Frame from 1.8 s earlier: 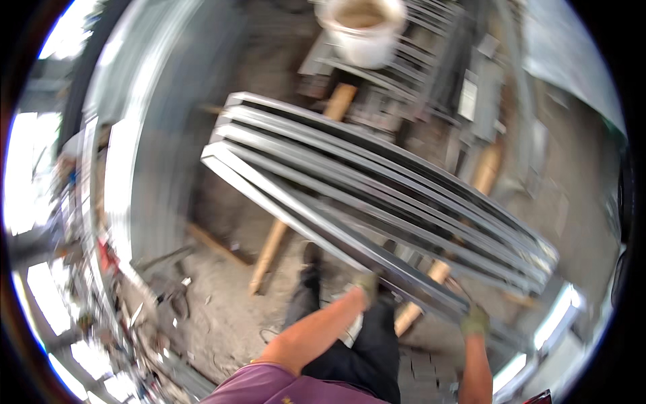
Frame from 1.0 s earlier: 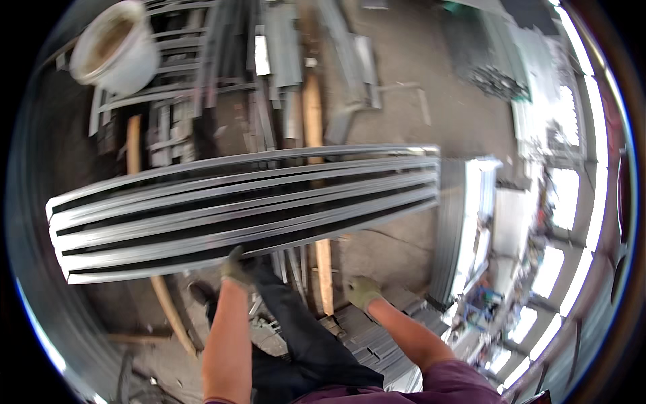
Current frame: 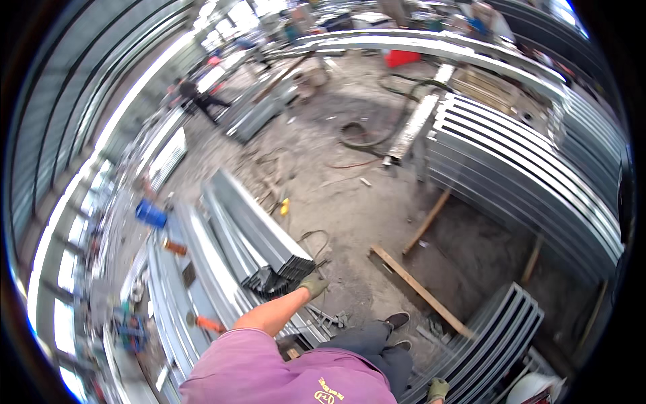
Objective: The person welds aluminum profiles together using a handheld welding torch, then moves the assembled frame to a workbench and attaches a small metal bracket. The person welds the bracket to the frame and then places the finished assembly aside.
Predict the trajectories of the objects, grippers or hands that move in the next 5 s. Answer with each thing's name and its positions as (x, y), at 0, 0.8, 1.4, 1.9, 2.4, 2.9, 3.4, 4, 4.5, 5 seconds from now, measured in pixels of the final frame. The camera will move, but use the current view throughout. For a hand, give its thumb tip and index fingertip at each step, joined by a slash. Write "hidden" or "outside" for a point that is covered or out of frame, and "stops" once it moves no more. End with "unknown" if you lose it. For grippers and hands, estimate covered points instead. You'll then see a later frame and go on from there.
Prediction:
long metal channel profile: (254, 217) (254, 217) (254, 217) (254, 217) (254, 217) (254, 217) (260, 220) (253, 183) (268, 165) (273, 155)
left hand: (333, 282)/(327, 285) (286, 294)/(299, 302) (283, 268)/(295, 271) (297, 270)/(309, 275) (301, 275)/(309, 277) (304, 272)/(313, 273) (302, 262)/(308, 263) (321, 227)/(323, 226) (286, 175)/(296, 180) (281, 171)/(288, 169)
right hand: (435, 380)/(434, 380) (446, 352)/(449, 350) (404, 205)/(407, 209) (376, 188)/(379, 187) (376, 192)/(378, 190) (374, 191)/(375, 189) (334, 210)/(338, 208) (278, 196)/(289, 199) (298, 169)/(312, 172) (307, 157)/(321, 159)

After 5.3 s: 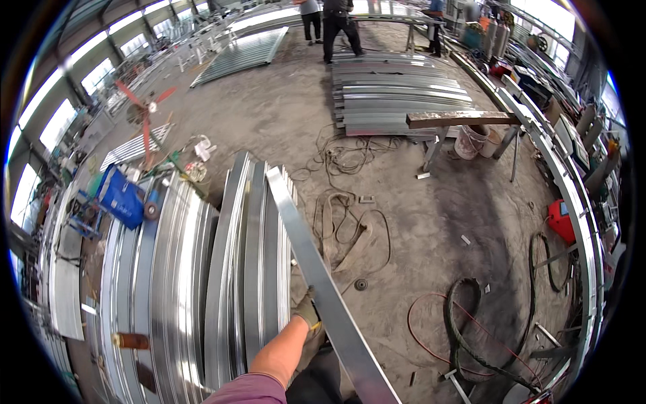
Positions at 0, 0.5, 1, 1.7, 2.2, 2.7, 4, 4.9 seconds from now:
long metal channel profile: (335, 313) (339, 322) (390, 313) (500, 214) (539, 196) (562, 188) (584, 185) (592, 233)
long metal channel profile: hidden hidden hidden hidden hidden hidden (560, 203) (556, 219)
left hand: (310, 286)/(324, 291) (298, 291)/(317, 298) (343, 277)/(359, 282) (456, 206)/(474, 218) (504, 212)/(518, 224) (543, 210)/(553, 221) (555, 214)/(562, 222) (554, 206)/(556, 207)
right hand: outside outside outside (507, 361)/(509, 358) (530, 349)/(532, 344) (564, 256)/(557, 261) (586, 242)/(581, 243) (571, 246)/(569, 247)

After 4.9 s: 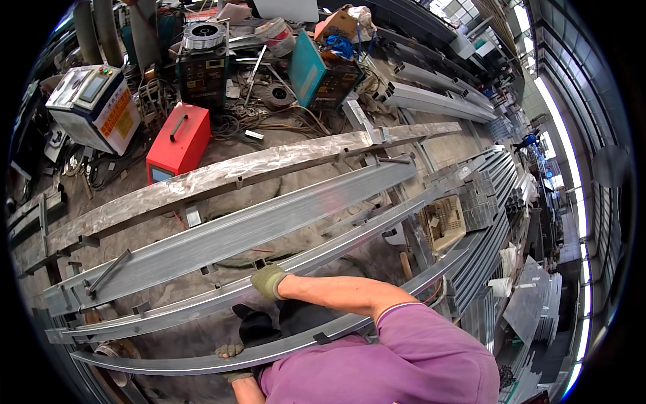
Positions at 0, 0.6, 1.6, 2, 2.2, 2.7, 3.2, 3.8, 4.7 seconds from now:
long metal channel profile: (268, 278) (268, 273) (155, 360) stops
long metal channel profile: (242, 361) (245, 357) (193, 341) (198, 340) (200, 338) (196, 338) (192, 332) (263, 290) (279, 284)
left hand: (215, 352)/(220, 356) (218, 348)/(223, 354) (216, 345)/(224, 322) (237, 330)/(250, 336) (236, 326)/(250, 335) (230, 320)/(244, 328) (223, 309)/(237, 322) (201, 305)/(209, 322) (202, 324)/(208, 332)
right hand: (265, 289)/(262, 286) (263, 277)/(262, 275) (265, 331)/(259, 315) (265, 314)/(267, 304) (265, 310)/(268, 304) (294, 328)/(263, 302) (287, 314)/(258, 300) (259, 306)/(254, 300) (292, 285)/(290, 280)

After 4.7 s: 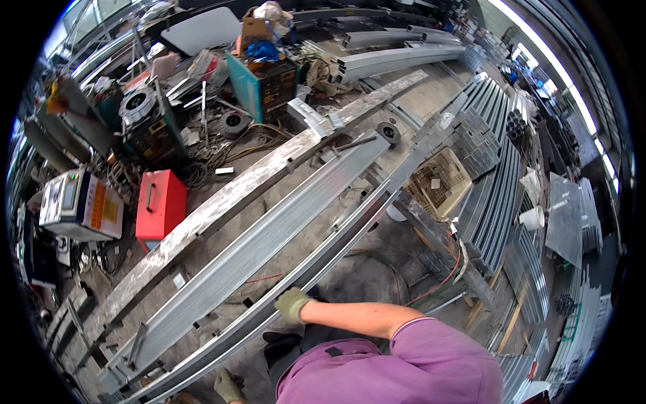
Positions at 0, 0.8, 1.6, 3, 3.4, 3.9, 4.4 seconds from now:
long metal channel profile: (275, 295) (251, 310) (257, 284) (275, 292) (281, 284) (299, 278) (301, 274)
long metal channel profile: (273, 315) (289, 297) (311, 268) (315, 273) (313, 270) (320, 271) (319, 272)
small metal bracket: hidden hidden (408, 209) (428, 197) (416, 184) (386, 198) (388, 193)
left hand: (222, 368)/(231, 373) (312, 259)/(301, 245) (322, 241)/(312, 240) (323, 251)/(312, 246) (334, 243)/(322, 239) (345, 238)/(333, 231) (347, 237)/(334, 231)
right hand: (285, 312)/(283, 307) (334, 270)/(333, 259) (417, 213)/(415, 215) (437, 201)/(429, 197) (422, 179)/(414, 178) (391, 192)/(384, 199) (388, 196)/(387, 195)

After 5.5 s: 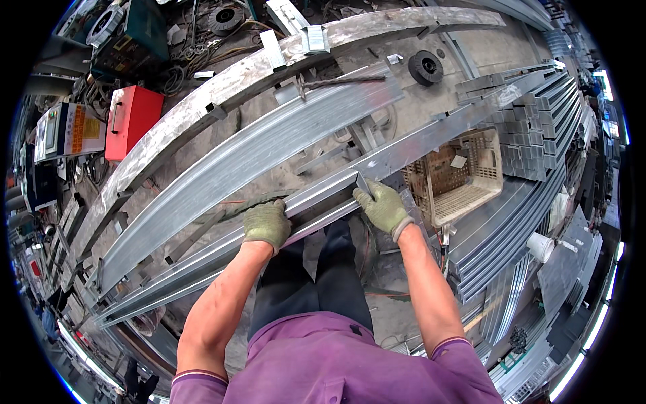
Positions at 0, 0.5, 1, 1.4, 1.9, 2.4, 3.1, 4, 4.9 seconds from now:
long metal channel profile: (232, 243) (231, 244) (228, 242) (232, 242) (237, 240) (237, 240) (234, 241) (238, 238) (244, 236)
long metal channel profile: (235, 263) (233, 263) (229, 261) (231, 257) (240, 260) (237, 258) (239, 254) (239, 257) (247, 250)
left hand: (285, 221)/(281, 208) (286, 219)/(281, 206) (286, 220)/(280, 206) (287, 217)/(279, 198) (332, 221)/(324, 210) (332, 222)/(322, 210) (301, 211)/(296, 195) (307, 212)/(303, 195) (315, 203)/(308, 179)

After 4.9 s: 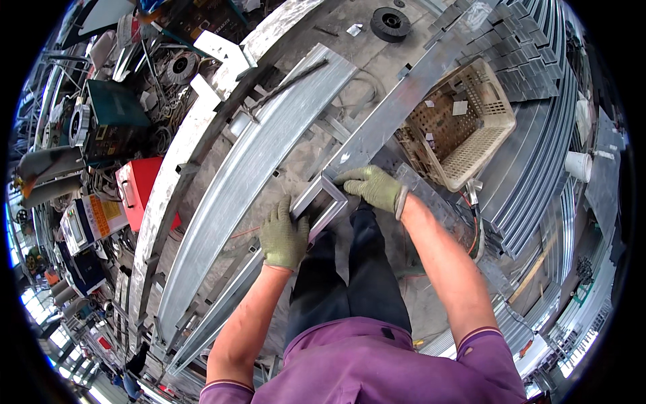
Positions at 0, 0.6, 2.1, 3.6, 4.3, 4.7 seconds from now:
left hand: (304, 217)/(287, 197) (298, 223)/(289, 207) (308, 244)/(299, 232) (300, 221)/(293, 201) (305, 221)/(299, 198) (304, 219)/(295, 196)
right hand: (344, 187)/(336, 182) (331, 194)/(329, 184) (362, 193)/(357, 185) (343, 195)/(343, 191) (351, 195)/(347, 189) (351, 207)/(342, 189)

